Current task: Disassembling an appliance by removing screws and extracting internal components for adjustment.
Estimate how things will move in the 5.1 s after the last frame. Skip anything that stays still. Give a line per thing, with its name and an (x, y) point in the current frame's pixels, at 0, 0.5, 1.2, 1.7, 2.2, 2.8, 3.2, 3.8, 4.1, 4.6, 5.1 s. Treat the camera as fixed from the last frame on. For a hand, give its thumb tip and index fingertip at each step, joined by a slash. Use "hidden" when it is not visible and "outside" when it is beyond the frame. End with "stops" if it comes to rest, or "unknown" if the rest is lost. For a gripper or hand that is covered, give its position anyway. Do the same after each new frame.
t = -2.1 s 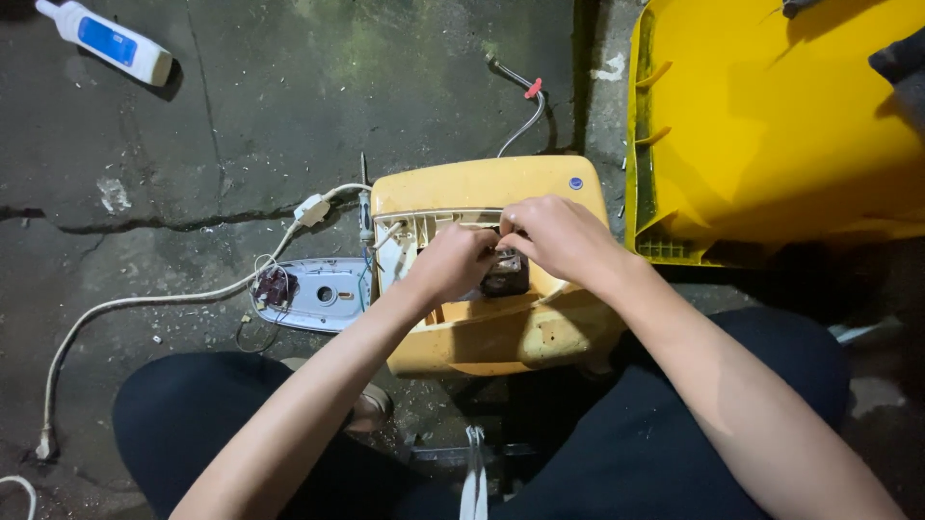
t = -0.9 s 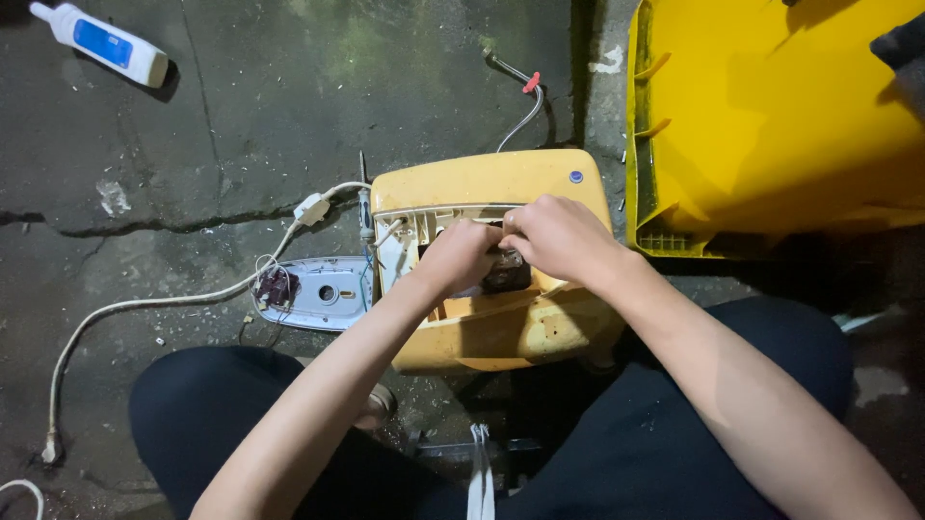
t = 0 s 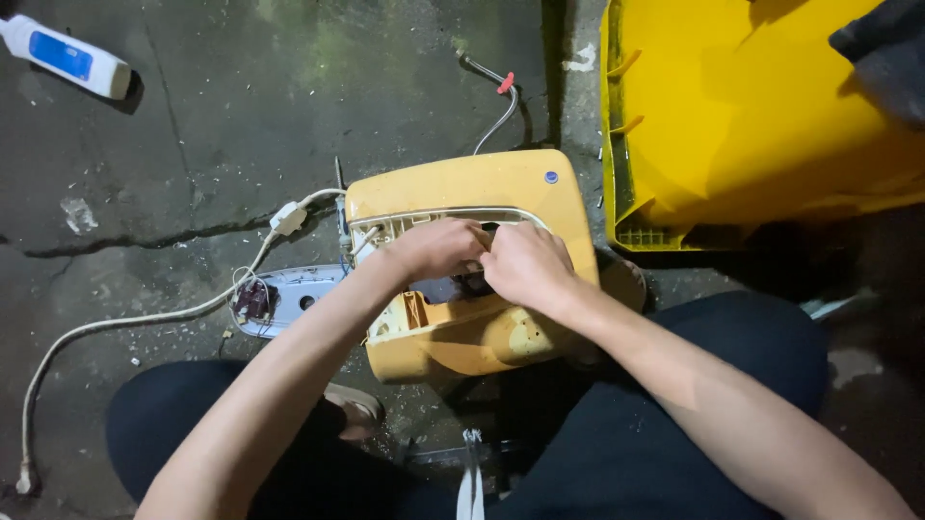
metal socket wrench: (480, 234) (481, 236) (487, 243) (492, 254) (487, 255) (495, 255) (507, 223) (507, 245) (495, 242) (488, 247) (485, 245)
left hand: (479, 266)/(475, 267) (480, 261)/(480, 260) (477, 264)/(476, 258) (487, 261)/(483, 262) (480, 262)/(480, 262) (472, 284)/(473, 245) (463, 289)/(459, 257) (415, 307)/(403, 286) (408, 302)/(412, 270) (411, 293)/(415, 271) (414, 311)/(424, 274)
right hand: (484, 258)/(502, 270) (496, 240)/(505, 244) (494, 248)/(503, 247) (501, 250)/(511, 250) (500, 253)/(508, 253) (506, 249)/(510, 253) (518, 221)/(521, 226) (545, 250)/(543, 251) (530, 240)/(528, 245) (522, 245)/(515, 245) (519, 245)/(515, 248)

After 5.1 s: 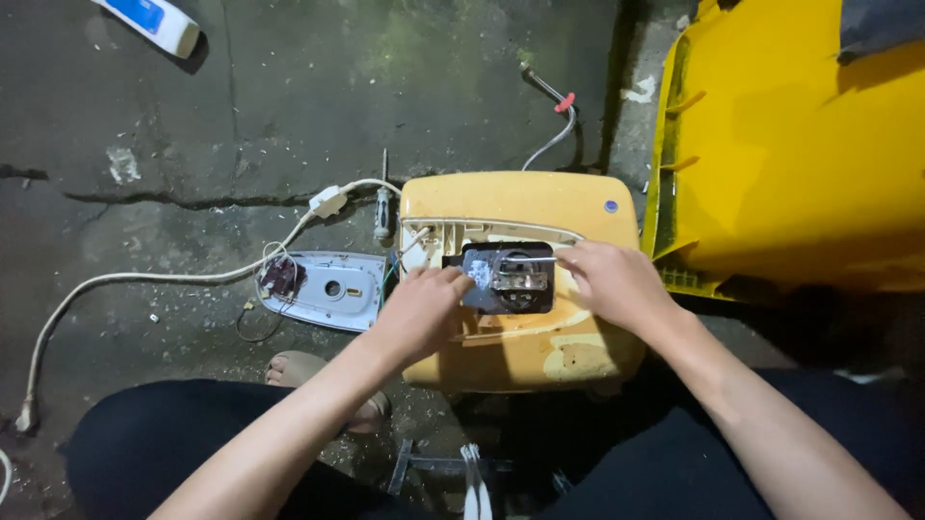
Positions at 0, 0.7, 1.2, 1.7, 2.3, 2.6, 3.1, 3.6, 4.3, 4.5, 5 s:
metal socket wrench: (535, 260) (536, 253) (559, 282) (571, 294) (572, 296) (569, 289) (556, 309) (549, 313) (556, 293) (550, 318) (549, 311)
left hand: (455, 318)/(469, 281) (490, 292)/(491, 270) (496, 289)/(490, 268) stops
right hand: (572, 266)/(565, 268) (545, 286)/(559, 272) (581, 290)/(597, 298) (616, 289)/(602, 284) (614, 289)/(607, 291) (606, 287)/(600, 291) (573, 350)/(578, 334) (547, 340)/(549, 361) (561, 316)/(545, 339) (555, 346)/(539, 375) (557, 332)/(539, 358)

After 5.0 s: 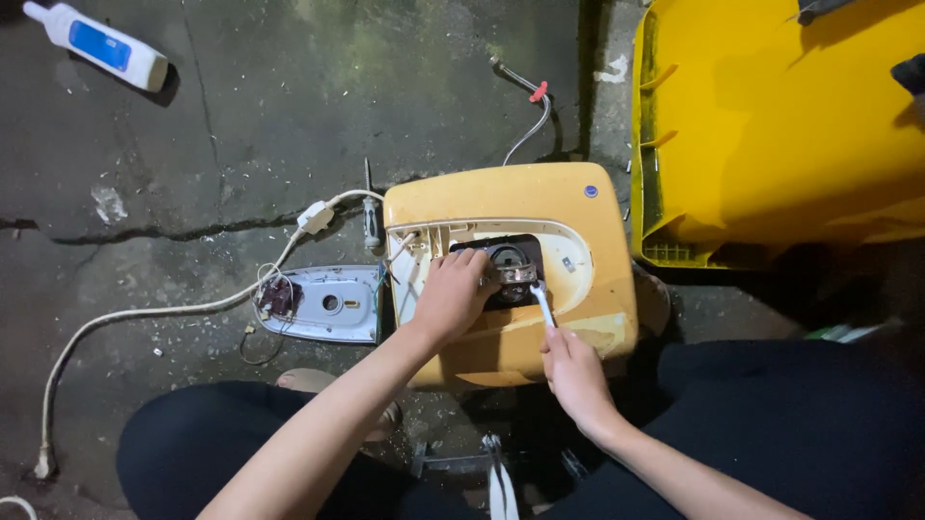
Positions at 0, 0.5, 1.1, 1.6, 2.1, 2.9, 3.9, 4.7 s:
metal socket wrench: (545, 308) (538, 309) (538, 278) (529, 269) (520, 270) hidden (558, 262) (535, 264)
left hand: (497, 290)/(484, 273) (487, 291)/(482, 269) (452, 242)/(455, 224) (459, 317)/(468, 310) (459, 324)/(469, 307) (514, 292)/(514, 269) (492, 285)/(496, 269) (456, 279)/(456, 268)
right hand: (555, 327)/(540, 355) (547, 328)/(530, 349) (563, 281)/(569, 292) (557, 264)/(575, 279) (555, 263)/(565, 273) (528, 271)/(538, 268) (581, 265)/(585, 280) (574, 256)/(573, 265)

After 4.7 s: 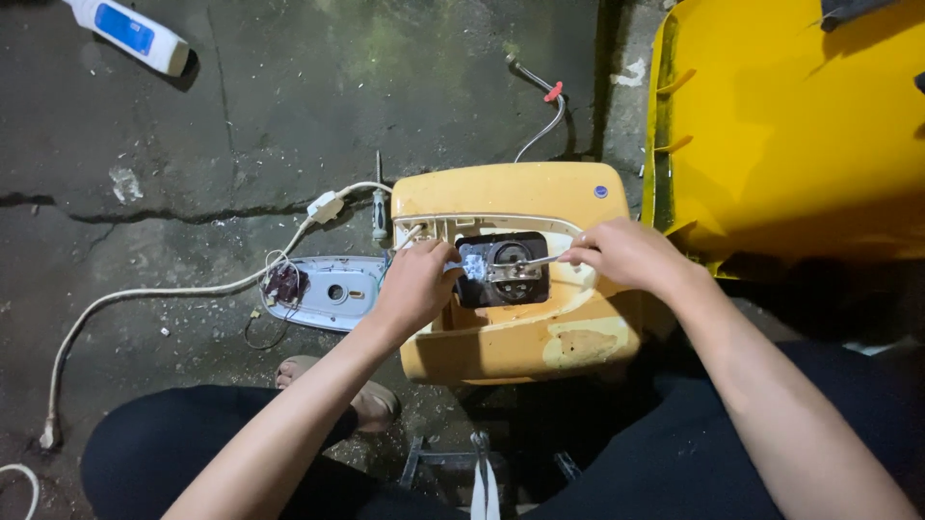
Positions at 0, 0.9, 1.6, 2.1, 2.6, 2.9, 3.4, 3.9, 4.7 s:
metal socket wrench: (535, 261) (512, 250) (551, 255) (546, 251) (540, 246) (537, 243) (515, 243) (511, 245) hidden
left hand: (455, 274)/(456, 262) (515, 274)/(517, 268) (514, 275)/(516, 273) (508, 279)/(523, 274) (525, 274)/(519, 268) (522, 270)/(522, 267) (514, 265)/(512, 267) (510, 269)/(506, 266) (523, 271)/(512, 284)
right hand: (574, 255)/(573, 265) (523, 260)/(535, 260) (517, 229)/(517, 273) (589, 215)/(534, 250) (568, 187)/(519, 234) (543, 207)/(521, 211) (518, 247)/(509, 241) (523, 248)/(521, 249) (526, 257)/(524, 266)

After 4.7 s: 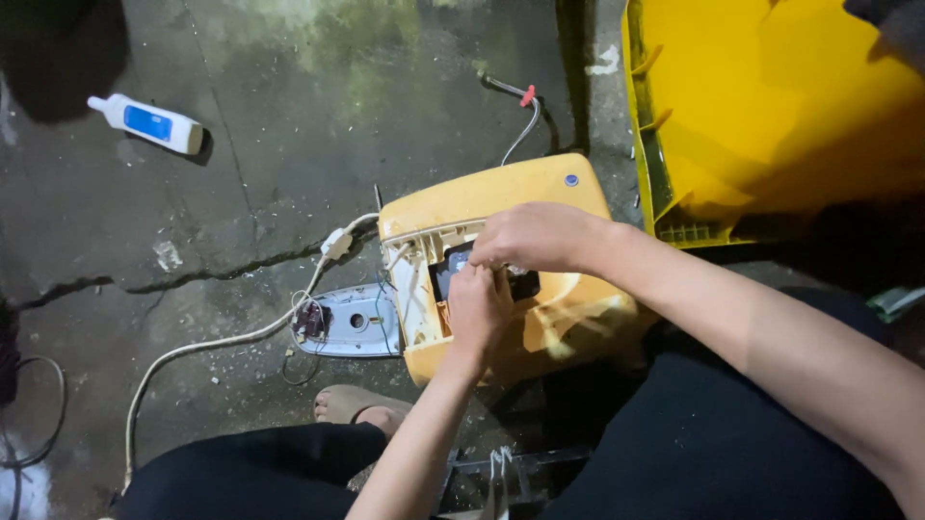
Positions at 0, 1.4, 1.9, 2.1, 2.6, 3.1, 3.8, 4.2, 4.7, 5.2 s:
metal socket wrench: hidden hidden (522, 235) (537, 232) (530, 230) (520, 246) (505, 249) (495, 249) (487, 250) (485, 246)
left hand: (505, 267)/(496, 281) (510, 276)/(490, 274) (489, 258)/(494, 255) (496, 255)/(498, 256) (493, 256)/(486, 262) (477, 284)/(474, 263) (486, 288)/(479, 260) (500, 271)/(496, 264) (500, 274)/(496, 270) (486, 268)/(483, 268)
right hand: (491, 252)/(492, 261) (518, 263)/(528, 263) (560, 209)/(569, 225) (567, 210)/(578, 225) (556, 208)/(560, 217) (539, 224)/(549, 232) (514, 229)/(521, 233) (513, 237)/(520, 245) (501, 243)/(507, 244) (492, 238)/(503, 239)

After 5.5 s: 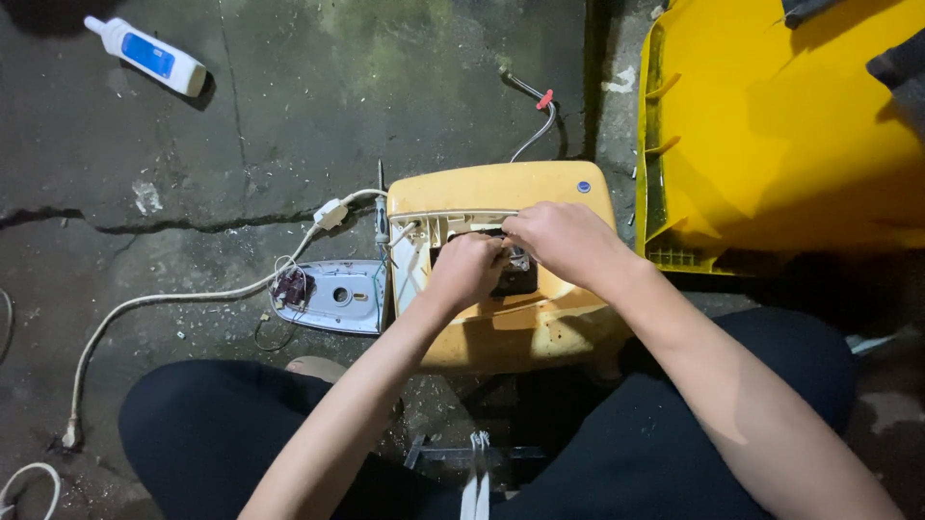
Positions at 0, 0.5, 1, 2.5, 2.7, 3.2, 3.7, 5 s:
metal socket wrench: (506, 238) (515, 238) (517, 247) (528, 248) (531, 227) (534, 228) (528, 243) (517, 248)
left hand: (500, 260)/(495, 262) (505, 265)/(505, 254) (498, 267)/(502, 265) (463, 297)/(464, 277) (465, 299)/(464, 279) (467, 286)/(467, 257) (464, 263)/(467, 259) (494, 266)/(503, 256)
right hand: (511, 234)/(520, 236) (519, 227)/(528, 231) (526, 243)/(536, 242) (563, 252)/(564, 253) (561, 228)/(560, 231) (566, 234)/(561, 229) (569, 240)/(563, 242) (542, 234)/(539, 242)

